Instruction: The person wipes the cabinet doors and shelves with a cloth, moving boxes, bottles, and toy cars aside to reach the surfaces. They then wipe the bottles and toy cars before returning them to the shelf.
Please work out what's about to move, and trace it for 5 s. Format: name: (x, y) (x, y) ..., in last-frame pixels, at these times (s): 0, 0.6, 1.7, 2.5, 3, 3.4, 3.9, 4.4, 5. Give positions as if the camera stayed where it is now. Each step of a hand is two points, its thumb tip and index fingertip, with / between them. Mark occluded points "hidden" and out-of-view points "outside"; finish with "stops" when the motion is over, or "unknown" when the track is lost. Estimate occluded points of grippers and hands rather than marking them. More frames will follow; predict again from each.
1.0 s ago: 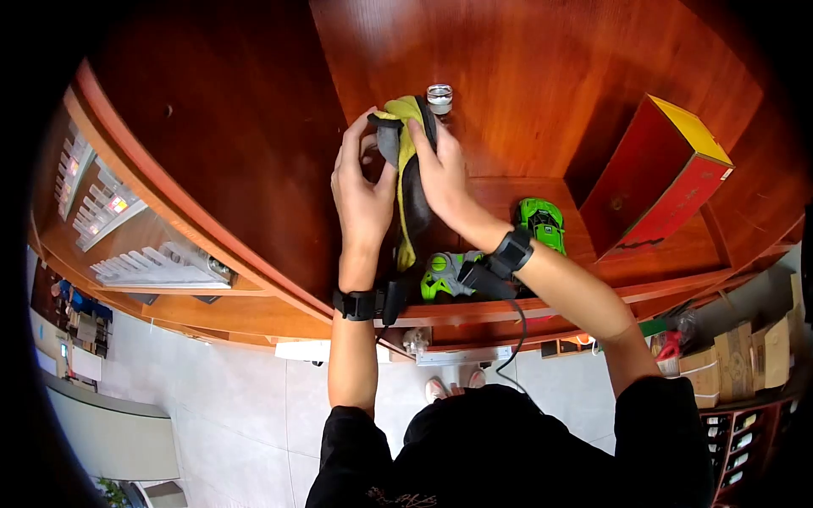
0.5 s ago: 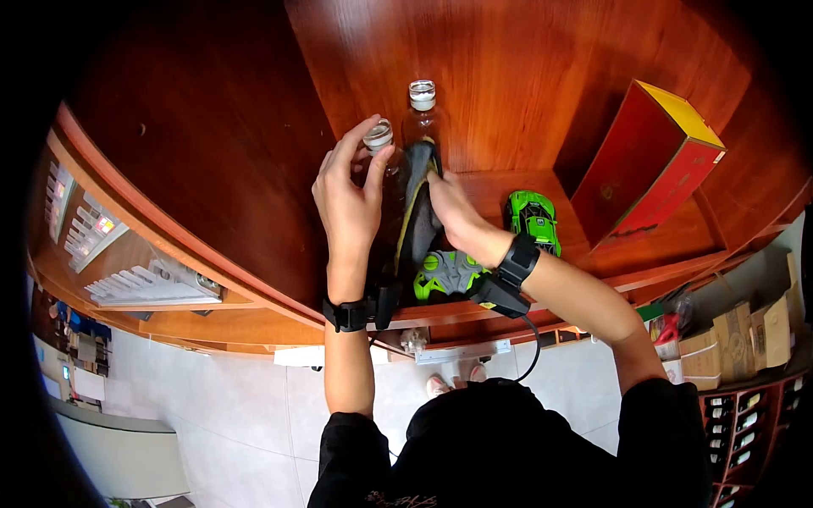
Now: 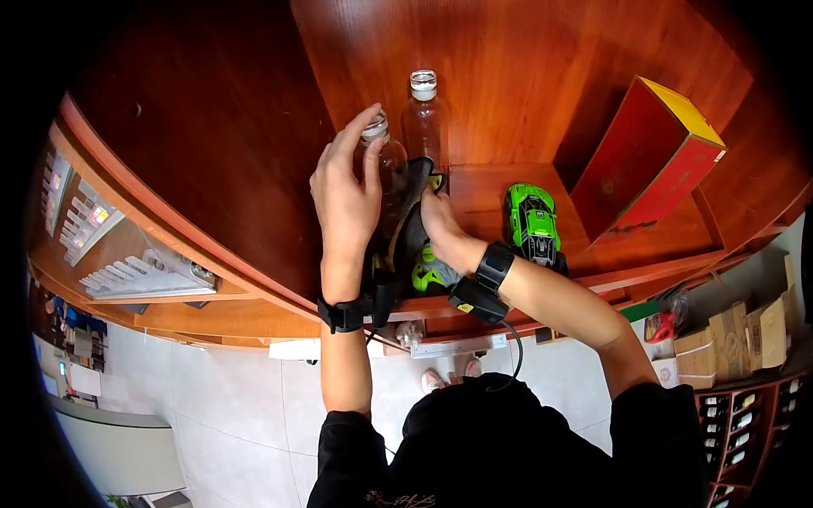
yellow and gray cloth: (410, 213) (415, 198) (409, 198) (406, 175) (414, 207) (381, 132) (368, 147) (417, 127) (617, 261)
clear bottle with silver cap: (389, 173) (393, 176) (384, 179) (380, 184) (378, 176) (372, 188) (377, 186) (382, 185) (391, 154)
left hand: (377, 138)/(375, 110) (387, 136)/(383, 113) (389, 146)/(355, 107) (375, 155)/(349, 122) (400, 184)/(358, 153) (395, 192)/(353, 156) (390, 184)/(360, 153) (402, 181)/(363, 149) (403, 146)/(359, 126)
right hand: (422, 181)/(409, 189) (416, 162)/(396, 166) (409, 145)/(388, 159) (402, 112)/(380, 128) (412, 177)/(391, 186) (387, 85)/(363, 106) (391, 171)/(354, 143) (427, 121)/(408, 90) (631, 249)/(661, 243)

